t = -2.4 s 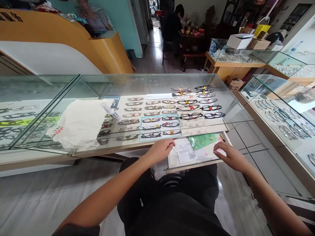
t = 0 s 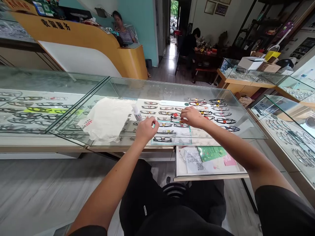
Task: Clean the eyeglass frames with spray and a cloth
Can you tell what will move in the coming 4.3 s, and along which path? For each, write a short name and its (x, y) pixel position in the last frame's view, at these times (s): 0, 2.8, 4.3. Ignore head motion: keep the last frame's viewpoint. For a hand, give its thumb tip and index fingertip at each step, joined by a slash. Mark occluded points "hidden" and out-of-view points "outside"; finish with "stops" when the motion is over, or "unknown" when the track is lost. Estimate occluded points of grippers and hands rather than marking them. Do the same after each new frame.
black eyeglasses with red tag: hidden (181, 137) (179, 111)
right hand: (181, 121)/(182, 122) (183, 143)/(184, 141) (181, 111)/(181, 112)

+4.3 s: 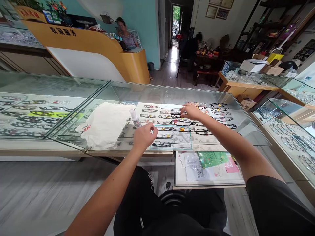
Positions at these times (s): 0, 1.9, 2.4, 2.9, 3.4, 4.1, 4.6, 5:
dark eyeglasses with yellow tag: hidden hidden hidden hidden (188, 149) (177, 103) stops

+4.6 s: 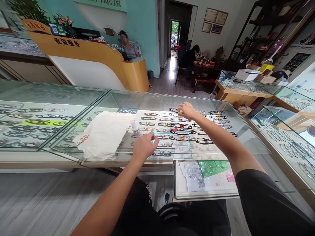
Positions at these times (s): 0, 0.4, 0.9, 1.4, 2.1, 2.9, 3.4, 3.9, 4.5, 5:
shallow drawer with papers: (207, 178) (207, 178) (207, 175) (205, 168) hidden hidden hidden hidden hidden hidden
left hand: (155, 137)/(153, 141) (156, 137)/(153, 141) (157, 137)/(154, 141) (159, 138)/(157, 136) (157, 140)/(154, 128) (178, 167)/(177, 166) unknown
right hand: (178, 113)/(178, 112) (215, 178)/(207, 153) (234, 187)/(238, 162) (232, 162)/(248, 147) (231, 154)/(245, 143) (232, 152)/(245, 144) (233, 153)/(247, 143) (236, 153)/(248, 142) (241, 148)/(241, 140) (230, 141)/(229, 138)

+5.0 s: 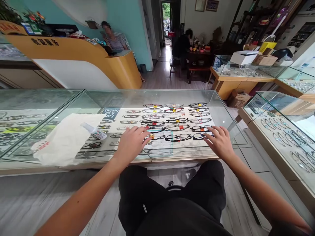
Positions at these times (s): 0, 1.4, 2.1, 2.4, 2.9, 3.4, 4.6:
dark eyeglasses with blue temple tips: (202, 136) (200, 127) (200, 127) (200, 127) (200, 127) (200, 126) (176, 102)
black oval eyeglasses: (178, 138) (180, 136) (178, 127) stops
left hand: (150, 137)/(148, 136) (179, 137)/(176, 137) (177, 126)/(176, 128) (176, 126)/(175, 127) (176, 129)/(175, 126) (171, 130)/(164, 134) (176, 105)/(175, 106)
right hand: (205, 137)/(204, 135) (202, 120)/(202, 120) (200, 115)/(199, 115) (200, 117)/(200, 118) (201, 118)/(200, 118) (200, 125)/(200, 125) (179, 103)/(177, 105)

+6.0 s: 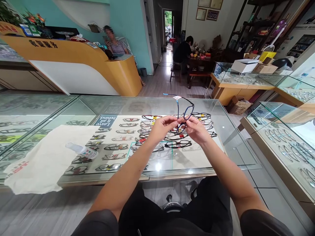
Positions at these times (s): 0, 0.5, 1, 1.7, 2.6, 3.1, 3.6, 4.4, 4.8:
small white spray bottle: (82, 151) (82, 151) (79, 158) (95, 146) (114, 149) (114, 149) (114, 149) (137, 107) (151, 110)
dark eyeglasses with blue temple tips: (184, 117) (187, 119) (193, 119) (190, 122) (190, 121) (190, 121) (190, 121) (205, 109) (188, 111)
left hand: (181, 123)/(179, 121) (174, 120)/(170, 120) (83, 154)/(71, 155) (90, 145)/(100, 148) unknown
right hand: (186, 121)/(183, 120) (190, 121)/(190, 119) (193, 123)/(193, 121) (190, 125)/(190, 123) (190, 126)/(190, 123) (190, 126)/(190, 123) (190, 124)/(190, 123) (205, 109)/(206, 108) (190, 112)/(191, 115)

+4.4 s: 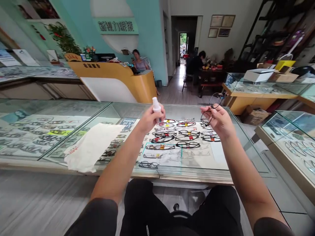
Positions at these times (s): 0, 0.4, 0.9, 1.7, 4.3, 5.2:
white cleaning cloth: (91, 146) (91, 146) (91, 146) (91, 146) (85, 149) (113, 131)
small white spray bottle: (157, 109) (167, 112) (177, 120) (178, 120) (129, 124) (129, 124)
dark eyeglasses with blue temple tips: (212, 111) (197, 113) (188, 122) (188, 124) (200, 119) (200, 121)
left hand: (162, 114)/(160, 113) (154, 99)/(168, 117) (183, 115)/(179, 124) (185, 116)/(180, 125) (116, 134)/(111, 131) unknown
right hand: (211, 110)/(212, 111) (199, 114)/(200, 117) (189, 123)/(190, 126) (190, 124)/(190, 127) (201, 119)/(201, 120) (202, 121)/(201, 121)

